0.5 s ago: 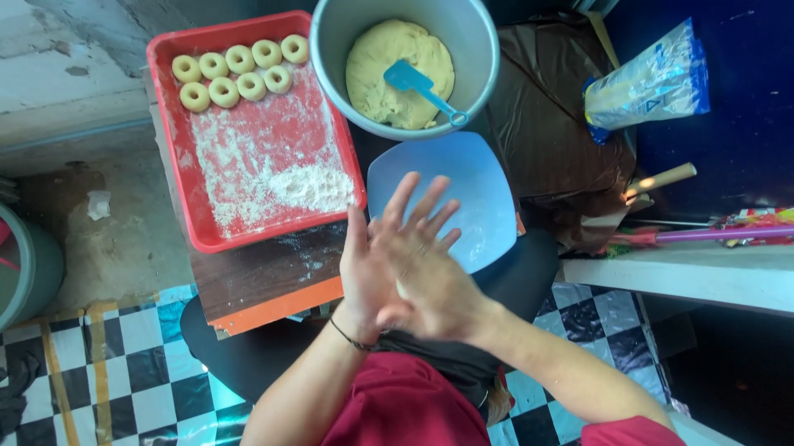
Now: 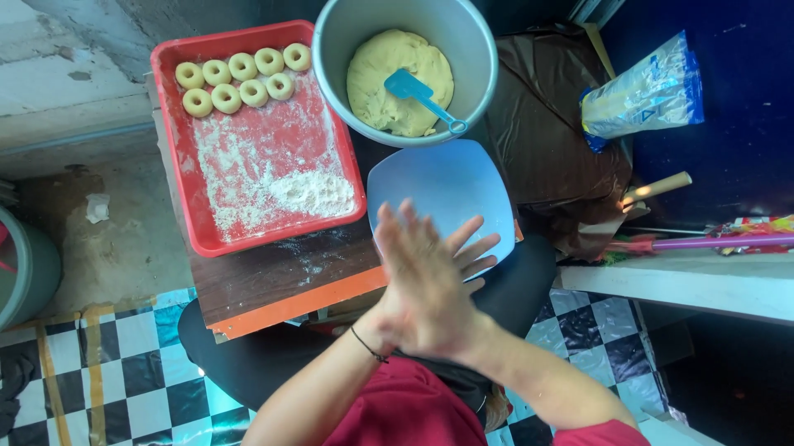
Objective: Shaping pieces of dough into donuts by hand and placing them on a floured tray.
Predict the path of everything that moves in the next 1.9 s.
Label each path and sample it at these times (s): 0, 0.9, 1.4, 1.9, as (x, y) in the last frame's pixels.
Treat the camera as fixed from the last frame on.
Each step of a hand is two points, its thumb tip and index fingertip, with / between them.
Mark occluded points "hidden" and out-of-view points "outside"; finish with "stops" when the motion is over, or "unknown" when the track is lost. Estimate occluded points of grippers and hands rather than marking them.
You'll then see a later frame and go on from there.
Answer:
left hand: (401, 225)/(471, 211) (354, 205)/(419, 171) (401, 218)/(460, 197) (362, 209)/(439, 184)
right hand: (366, 328)/(374, 226) (388, 299)/(389, 212) (361, 317)/(372, 218) (370, 328)/(369, 242)

